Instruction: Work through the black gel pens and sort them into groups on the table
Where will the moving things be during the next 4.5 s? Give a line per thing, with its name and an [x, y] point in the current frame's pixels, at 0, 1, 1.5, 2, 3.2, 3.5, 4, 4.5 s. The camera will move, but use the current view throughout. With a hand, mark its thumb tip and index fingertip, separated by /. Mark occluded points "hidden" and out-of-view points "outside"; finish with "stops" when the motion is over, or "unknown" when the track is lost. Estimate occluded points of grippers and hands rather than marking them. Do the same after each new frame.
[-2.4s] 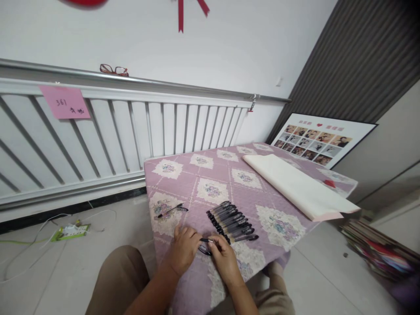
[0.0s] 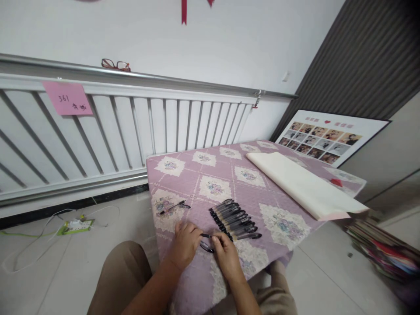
black gel pen: [197, 234] [192, 238] [191, 237] [189, 236] [192, 236] [193, 235] [186, 229] [172, 213]
left hand: [200, 235]/[203, 235] [204, 240]/[205, 241] [204, 238]/[209, 238] [200, 236]/[207, 237] [208, 248]/[208, 241] [212, 255]/[215, 239] [206, 239]/[206, 239] [188, 213]/[190, 213]
right hand: [213, 236]/[211, 240] [209, 239]/[207, 239] [210, 239]/[208, 239] [218, 236]/[216, 234] [221, 235]/[218, 231] [222, 234]/[219, 231] [221, 235]/[218, 232] [219, 234]/[215, 233]

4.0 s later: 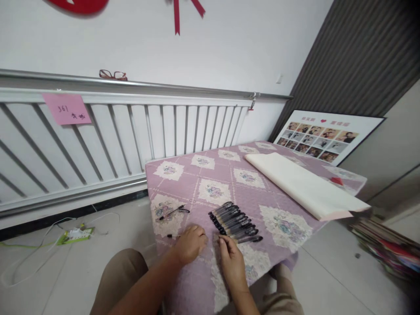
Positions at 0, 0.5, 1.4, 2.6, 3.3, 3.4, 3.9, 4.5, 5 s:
black gel pen: [185, 234] [171, 218] [172, 216] [175, 212] stops
black gel pen: [248, 240] [248, 240] [248, 240] [248, 240] [246, 242] [246, 242] [230, 251] [197, 241] [195, 238]
clear and black pen cap: hidden hidden hidden [258, 239] hidden hidden hidden [206, 245] [206, 243]
left hand: [206, 244]/[206, 244] [188, 217]/[189, 218] [173, 224]/[168, 207] [179, 221]/[181, 209] [185, 233]/[190, 225] [185, 233]/[190, 226] [189, 236]/[193, 227] [198, 242]/[199, 243] [197, 241]/[197, 241]
right hand: [220, 239]/[217, 237] [219, 239]/[215, 237] [218, 239]/[215, 237] [219, 239]/[214, 237] [254, 245]/[250, 237] [255, 247]/[249, 239] [242, 254]/[238, 250] [205, 245]/[203, 237] [207, 243]/[203, 240]

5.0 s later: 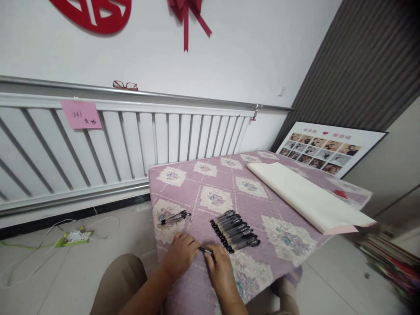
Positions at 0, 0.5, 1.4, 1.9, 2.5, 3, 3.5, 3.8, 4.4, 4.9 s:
black gel pen: [196, 246] [190, 244] [192, 247] [192, 247] [192, 246] [191, 246] [191, 246] [188, 243] [185, 241] [181, 239]
clear and black pen cap: [207, 251] hidden hidden hidden hidden hidden hidden hidden [219, 257] [215, 253]
left hand: [198, 249]/[197, 249] [195, 246]/[197, 246] [197, 250]/[198, 250] [197, 250]/[197, 250] [197, 249]/[197, 250] [197, 249]/[198, 250] [197, 249]/[198, 250] [195, 245]/[197, 246] [193, 243]/[194, 243] [190, 242]/[190, 242]
right hand: [207, 252]/[204, 248] [210, 249]/[210, 242] [207, 252]/[206, 253] [207, 252]/[205, 254] [207, 252]/[206, 250] [208, 251]/[205, 253] [208, 250]/[207, 256] [216, 248]/[215, 246] [215, 250]/[213, 246] [215, 267]/[216, 252]

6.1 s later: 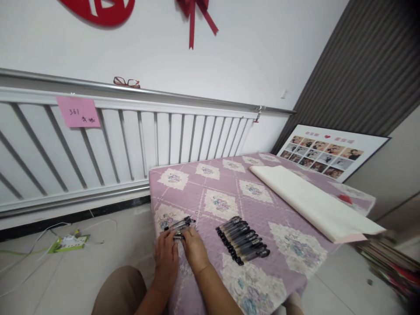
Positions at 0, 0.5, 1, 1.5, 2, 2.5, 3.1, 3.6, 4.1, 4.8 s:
black gel pen: [254, 255] [254, 255] [254, 255] [255, 259] [253, 264] [233, 271] [211, 270] [208, 269] [202, 264] [195, 264]
clear and black pen cap: [264, 254] [264, 254] [264, 254] [264, 254] [266, 260] [267, 264] [267, 264] [267, 258] [269, 266] [190, 235]
left hand: [173, 243]/[175, 232] [179, 247]/[184, 236] [187, 255]/[192, 258] [187, 256]/[191, 258] [189, 256]/[192, 259] [202, 276]/[202, 262] [205, 276]/[205, 263] [209, 270]/[211, 271] [204, 268]/[207, 267] [205, 266]/[209, 262]
right hand: [185, 238]/[178, 235] [195, 240]/[192, 242] [231, 273]/[226, 270] [247, 269]/[244, 261] [241, 272]/[240, 270] [222, 274]/[217, 269] [239, 271]/[235, 264] [262, 254]/[262, 251] [259, 262]/[260, 255] [190, 239]/[189, 238]

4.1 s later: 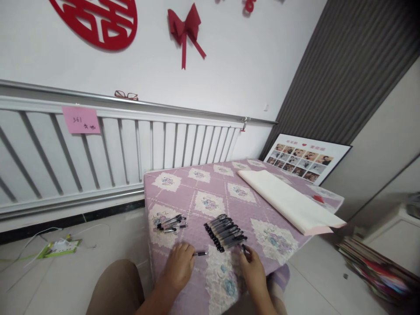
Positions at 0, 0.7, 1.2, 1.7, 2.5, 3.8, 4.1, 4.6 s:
black gel pen: [190, 254] [184, 254] [190, 253] [191, 250] [190, 252] [188, 251] [185, 250] [181, 246]
clear and black pen cap: [247, 252] [180, 229] stops
left hand: [192, 256]/[195, 256] [193, 255]/[197, 253] [193, 251]/[197, 253] [190, 252]/[196, 251] [193, 253]/[195, 255] [192, 253]/[194, 253] [190, 252]/[193, 251] [186, 247]/[189, 246]
right hand: [239, 249]/[241, 245] [180, 232]/[180, 231] [202, 225]/[200, 226] [208, 243]/[206, 254] [203, 247]/[204, 257] [203, 251]/[204, 251] [211, 247]/[210, 247] [203, 251]/[201, 252]

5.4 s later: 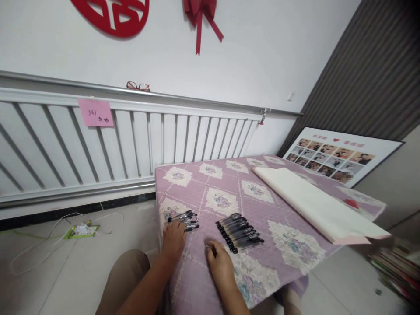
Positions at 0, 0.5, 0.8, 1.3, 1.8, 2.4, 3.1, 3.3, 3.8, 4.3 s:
black gel pen: [249, 243] [249, 243] [249, 243] [249, 243] [250, 252] [244, 263] [211, 263] [209, 255] [207, 257] [201, 256]
left hand: [184, 232]/[186, 228] [182, 229]/[186, 228] [182, 229]/[186, 227] [182, 231]/[186, 228] [186, 235]/[190, 233] [193, 249]/[197, 248] [199, 256]/[201, 258] [195, 250]/[196, 252] [197, 254]/[199, 252] [200, 255]/[199, 257]
right hand: [209, 248]/[206, 245] [192, 234]/[187, 233] [192, 232]/[189, 232] [215, 250]/[211, 248] [241, 258]/[235, 247] [232, 258]/[228, 255] [221, 258]/[218, 252] [224, 261]/[225, 253] [216, 264]/[213, 259] [206, 258]/[202, 255]

